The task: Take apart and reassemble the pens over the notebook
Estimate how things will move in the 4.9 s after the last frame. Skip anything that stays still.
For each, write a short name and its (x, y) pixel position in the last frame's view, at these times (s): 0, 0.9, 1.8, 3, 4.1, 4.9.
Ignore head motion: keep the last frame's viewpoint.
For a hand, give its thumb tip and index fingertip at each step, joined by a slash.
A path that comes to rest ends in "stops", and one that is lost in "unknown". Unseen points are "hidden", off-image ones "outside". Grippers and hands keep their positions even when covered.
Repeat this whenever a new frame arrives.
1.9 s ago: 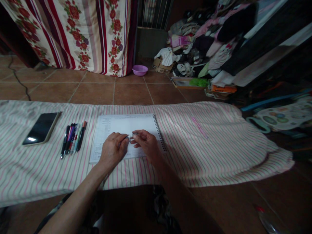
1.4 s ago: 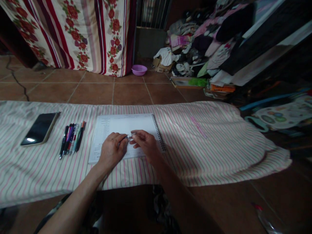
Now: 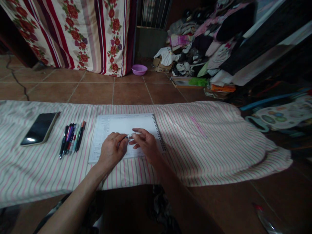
black and white patterned pen: (128, 137) (128, 137) (129, 149) hidden hidden hidden
left hand: (126, 138)/(128, 138) (126, 138)/(128, 138) (125, 152)/(128, 148) unknown
right hand: (132, 135)/(132, 131) (133, 134)/(132, 130) (135, 150)/(134, 142) unknown

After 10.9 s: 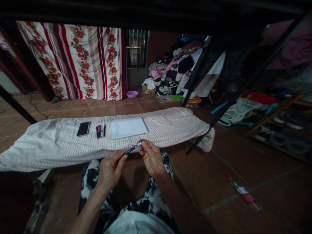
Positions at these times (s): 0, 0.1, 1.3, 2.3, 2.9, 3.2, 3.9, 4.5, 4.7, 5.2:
black and white patterned pen: (130, 150) (130, 150) (137, 151) (137, 164) (137, 166) (136, 167) (135, 155) (148, 141) (153, 135) (146, 122)
left hand: (126, 156)/(128, 151) (126, 156)/(128, 151) (130, 161)/(134, 152) (131, 197)/(134, 172) (131, 206)/(135, 176) (125, 204)/(131, 175) (137, 179)/(138, 163) (130, 160)/(135, 153) (132, 150)/(136, 149) (136, 140)/(139, 139)
right hand: (142, 142)/(142, 142) (143, 142)/(142, 142) (145, 139)/(144, 140) (143, 141)/(138, 140) (143, 142)/(137, 141) (140, 141)/(134, 139) unknown

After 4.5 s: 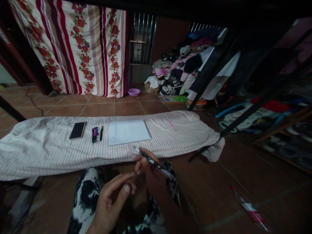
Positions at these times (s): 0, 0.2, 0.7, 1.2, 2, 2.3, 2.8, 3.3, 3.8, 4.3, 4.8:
black and white patterned pen: (153, 162) (158, 148) (148, 125) (142, 130) (142, 130) (142, 131) (143, 131) (149, 129) (155, 126) (174, 122) (173, 123)
left hand: (129, 189)/(136, 178) (132, 168)/(136, 166) (136, 149)/(140, 147) (133, 146)/(136, 142) (133, 147)/(136, 142) (133, 146)/(136, 142) (133, 145)/(136, 142) (134, 145)/(136, 143) (136, 144)/(138, 142) stops
right hand: (142, 158)/(139, 151) (148, 144)/(144, 143) (143, 126)/(142, 129) (138, 132)/(137, 134) stops

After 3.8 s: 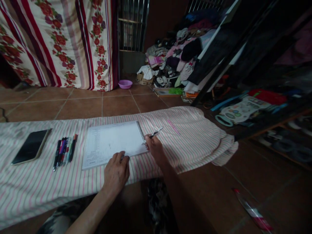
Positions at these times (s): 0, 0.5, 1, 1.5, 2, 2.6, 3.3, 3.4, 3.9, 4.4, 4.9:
black and white patterned pen: (153, 135) (178, 124) (175, 124) (175, 126) stops
left hand: (126, 162)/(128, 159) (127, 162)/(130, 159) (127, 163)/(130, 158) (127, 163)/(131, 158) (127, 163)/(130, 160) (115, 158)/(118, 155) (78, 159)/(80, 156) (78, 160)/(80, 157) (80, 161)/(84, 153) (76, 157)/(79, 153) (71, 157)/(75, 153)
right hand: (147, 136)/(145, 138) (175, 129)/(178, 128) (175, 128)/(177, 127) (175, 128)/(176, 128) (175, 128)/(176, 128) (142, 127)/(141, 126) (110, 153)/(107, 152) (109, 153)/(106, 153) (106, 156)/(102, 155) stops

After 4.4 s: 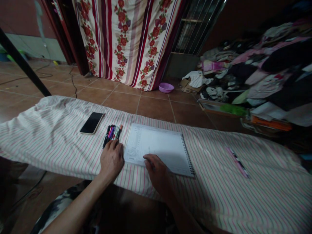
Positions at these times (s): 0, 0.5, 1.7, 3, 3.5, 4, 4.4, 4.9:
pale green pen: (117, 133) (117, 133) (117, 135) (136, 140) (145, 145) (145, 148) stops
left hand: (121, 148)/(123, 146) (117, 147)/(119, 144) (120, 146)/(121, 144) (143, 146)/(138, 144) (154, 150)/(148, 149) (156, 150)/(153, 147) (154, 150)/(151, 147) (157, 152)/(153, 148)
right hand: (147, 161)/(143, 158) (148, 161)/(144, 158) (149, 161)/(144, 158) (152, 158)/(148, 153) (156, 155)/(155, 151) (161, 152)/(159, 149) (164, 150)/(160, 152) (163, 150)/(160, 153)

